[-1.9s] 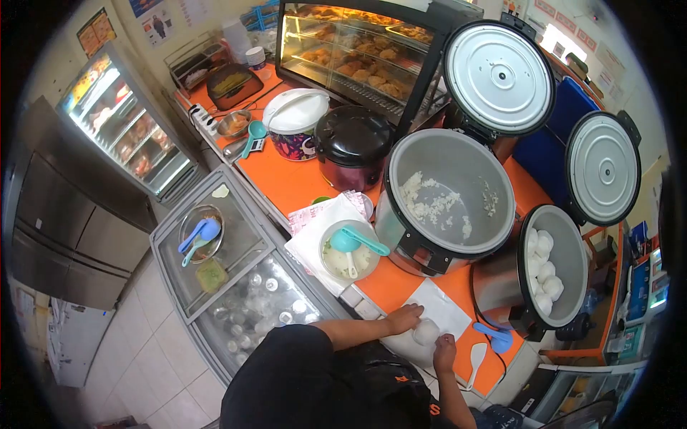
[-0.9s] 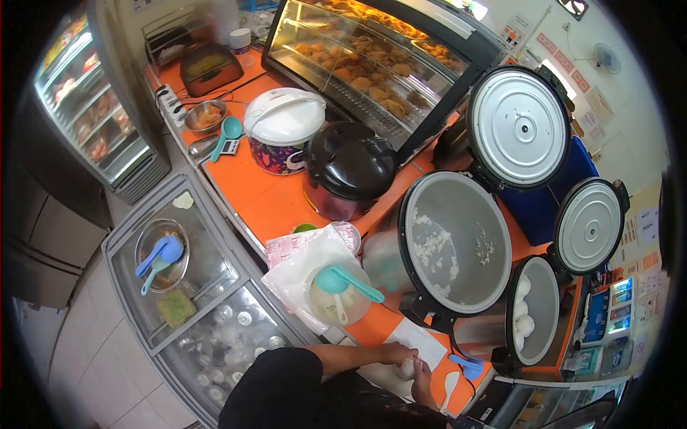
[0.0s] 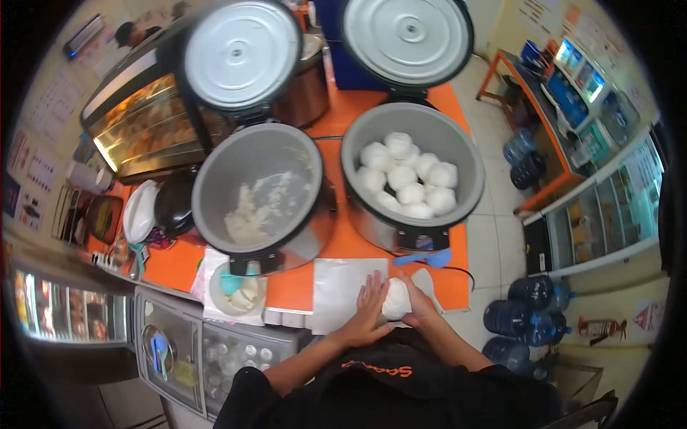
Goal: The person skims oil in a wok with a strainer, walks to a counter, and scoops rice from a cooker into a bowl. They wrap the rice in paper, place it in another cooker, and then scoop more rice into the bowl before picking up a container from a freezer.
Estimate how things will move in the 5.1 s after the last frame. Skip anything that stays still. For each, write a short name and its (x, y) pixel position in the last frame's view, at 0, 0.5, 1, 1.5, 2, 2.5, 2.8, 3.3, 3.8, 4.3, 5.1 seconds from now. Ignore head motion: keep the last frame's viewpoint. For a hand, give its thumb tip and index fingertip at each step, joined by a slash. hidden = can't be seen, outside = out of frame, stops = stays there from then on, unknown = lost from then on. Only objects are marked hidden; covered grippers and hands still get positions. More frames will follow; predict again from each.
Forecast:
blue plastic rice scoop: (429, 258) (429, 258) (429, 258) (429, 258) (429, 258) (429, 259) (373, 281) (225, 229) (178, 176) (164, 250) (171, 251)
white rice paddle: (425, 284) (425, 284) (425, 284) (425, 284) (356, 282) (336, 277) (334, 277) (347, 273) (321, 248) (226, 227) (240, 178)
paper-wrapped rice ball: (394, 299) (451, 152) (422, 150) stops
left hand: (393, 325)/(386, 281) (377, 298)/(357, 270) (377, 292)/(358, 264) (375, 291)/(352, 263) (375, 314)/(376, 309) (341, 299)/(327, 280) (369, 313)/(366, 294) (204, 257)/(203, 241) (165, 203)/(167, 194) (160, 272)/(162, 266) (167, 271)/(171, 269)
right hand: (403, 272)/(385, 280) (435, 143)/(440, 136) (422, 154)/(420, 144) (455, 257)/(455, 258) (383, 303)/(380, 301) (418, 255)/(418, 255) (367, 312)/(369, 305) (327, 301)/(336, 289) (368, 250)/(333, 223) (240, 227)/(251, 234) (247, 178)/(253, 173)

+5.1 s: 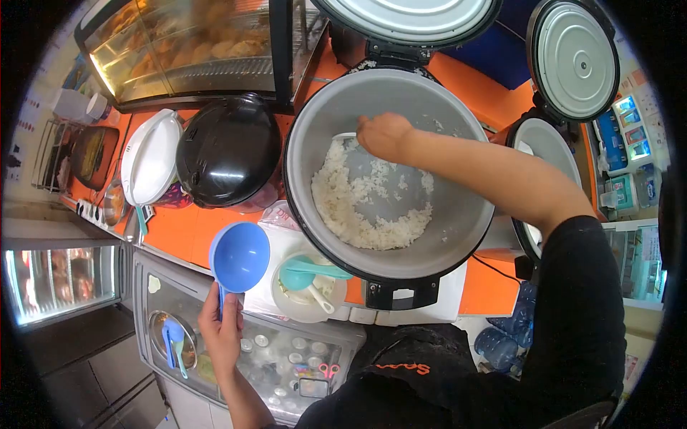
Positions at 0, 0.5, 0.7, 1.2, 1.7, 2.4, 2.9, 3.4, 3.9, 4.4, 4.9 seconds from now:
blue plastic rice scoop: (238, 260) (250, 249) (324, 170) (383, 201) (418, 235) (434, 221) (432, 233) (442, 232) (433, 212) (385, 223) (395, 233)
white rice paddle: (346, 136) (359, 206) (391, 195) (497, 247) (471, 228) (471, 227) (471, 228) (466, 234) (403, 174) (386, 166) (405, 162)
left hand: (231, 294)/(233, 284) (234, 287)/(226, 268) (269, 215)/(264, 175) (349, 201)/(346, 202) (377, 229)/(375, 229) (384, 207)/(381, 209) (394, 236)/(393, 231) (391, 231)/(392, 224) (410, 252)/(407, 232) (388, 249)/(386, 243) (384, 272)/(384, 263)
right hand: (366, 141)/(370, 134) (381, 208)/(388, 203) (426, 208)/(430, 205) (488, 280)/(499, 257) (443, 264)/(470, 225) (444, 264)/(464, 233) (444, 262)/(464, 231) (450, 265)/(475, 233) (469, 238)/(460, 194) (436, 247)/(423, 204) (455, 242)/(447, 205)

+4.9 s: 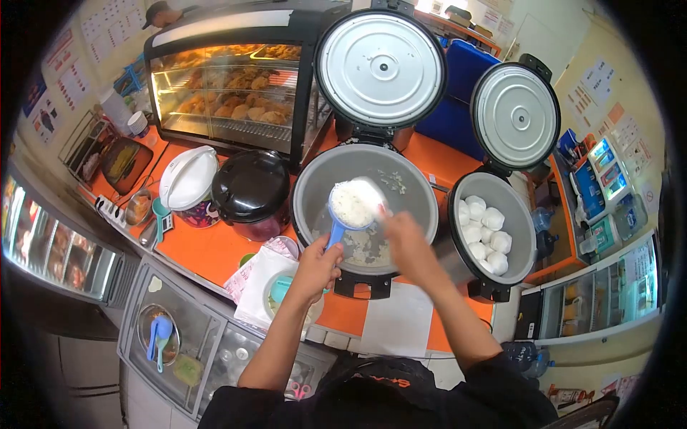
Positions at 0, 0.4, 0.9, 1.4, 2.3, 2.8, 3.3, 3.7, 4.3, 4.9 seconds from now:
blue plastic rice scoop: (346, 210) (371, 246) (433, 331) (437, 313) (475, 309) (484, 308) stops
white rice paddle: (367, 197) (446, 273) (463, 327) stops
left hand: (343, 246)/(344, 243) (361, 285)/(364, 274) (428, 355)/(428, 353) (395, 367)/(393, 365) (387, 339)/(385, 335) (396, 342)/(395, 332) (387, 342)/(390, 336) (392, 323)/(383, 321) (406, 309)/(410, 298) (409, 307)/(415, 296)
right hand: (391, 233)/(382, 208) (456, 301)/(451, 292) (453, 340)/(454, 332) (443, 324)/(445, 311) (479, 308)/(478, 309) (422, 340)/(422, 335) (427, 345)/(427, 341) (426, 332)/(428, 328) (411, 347)/(409, 333) (425, 305)/(425, 292)

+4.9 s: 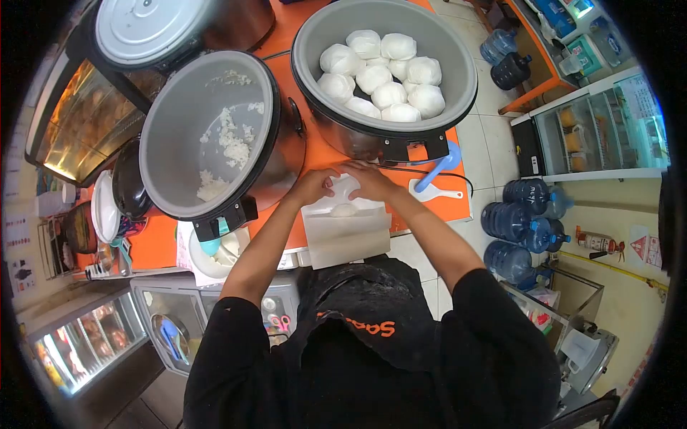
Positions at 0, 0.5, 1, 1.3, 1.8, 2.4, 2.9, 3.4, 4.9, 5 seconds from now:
paper-wrapped rice ball: (343, 206) (345, 211) (351, 215) (350, 214) (349, 217) (351, 217) (349, 218) stops
left hand: (334, 197)/(337, 180) (335, 217)/(335, 214) (347, 216)/(351, 213) (342, 225)/(348, 220) (328, 226)/(332, 221) (339, 228)/(346, 222) (334, 226)/(337, 221) (329, 236)/(327, 217) (332, 231)/(335, 211) (329, 229)/(335, 209)
right hand: (348, 188)/(342, 172) (362, 213)/(361, 209) (363, 226)/(361, 215) (367, 213)/(363, 206) (379, 220)/(374, 214) (368, 232)/(360, 220) (372, 221)/(366, 217) (366, 235)/(363, 223) (343, 218)/(349, 210) (341, 214)/(346, 207)

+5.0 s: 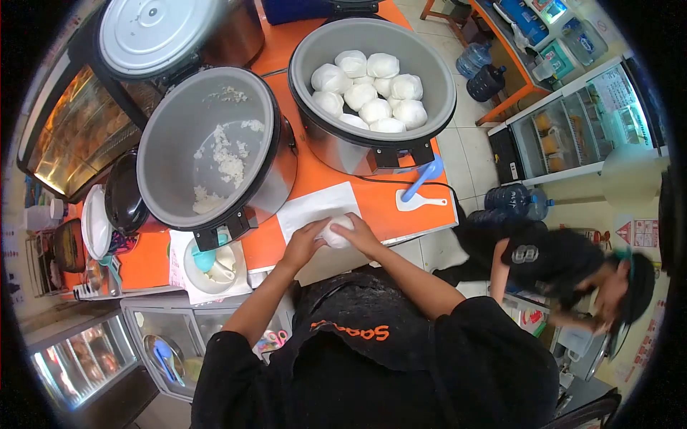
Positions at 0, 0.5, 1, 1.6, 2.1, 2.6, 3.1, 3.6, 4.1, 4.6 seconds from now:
blue plastic rice scoop: (428, 171) (428, 171) (428, 171) hidden hidden (431, 167) (407, 245) (183, 227) (211, 130) (235, 188)
white rice paddle: (414, 201) (414, 201) (414, 201) (414, 201) (414, 201) (414, 201) (414, 201) (408, 200) (327, 198) (302, 149)
paper-wrapped rice ball: (338, 232) (343, 229) (390, 96) (355, 101) stops
left hand: (324, 240)/(329, 220) (335, 258)/(329, 210) (337, 244)/(314, 211) unknown
right hand: (336, 223)/(339, 218) (354, 211)/(332, 211) (378, 87)/(381, 74) (346, 104)/(348, 87) (466, 122)/(438, 132) (413, 191)/(417, 182) (429, 251)/(418, 242) (425, 215)/(425, 205) (329, 230)/(338, 215) (273, 203)/(293, 167)

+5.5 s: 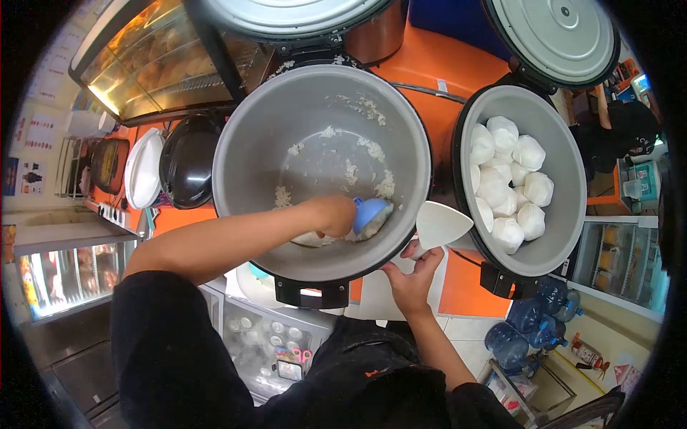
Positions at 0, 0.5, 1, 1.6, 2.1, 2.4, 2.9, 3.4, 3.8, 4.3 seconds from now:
blue plastic rice scoop: (368, 214) (344, 213) (286, 188) (258, 184) (277, 215) (302, 286) (415, 307) (437, 288) (410, 289) (501, 274)
white rice paddle: (440, 226) (448, 214) (306, 176) (287, 152) (346, 156) (442, 301) (484, 290) stops
molded portion of white rice: (376, 222) (360, 211) (293, 156) (262, 169) (281, 200) (305, 279) (418, 301) (413, 293) (410, 289) (406, 284)
left hand: (337, 229)/(335, 226) (306, 227)/(310, 225) (283, 233)/(293, 217) (259, 234)/(263, 225) (269, 271)/(279, 253) (298, 333)/(301, 328) (406, 338)/(413, 328) (375, 330)/(377, 323) (378, 317)/(380, 309) (384, 308)/(381, 304)
right hand: (377, 264)/(417, 247) (403, 265)/(431, 243) (355, 256)/(330, 204) (342, 223)/(319, 167) (383, 240)/(378, 186) (453, 335)/(451, 322) (452, 309)/(454, 294) (444, 301)/(448, 283) (415, 298)/(418, 284) (501, 280)/(509, 275)

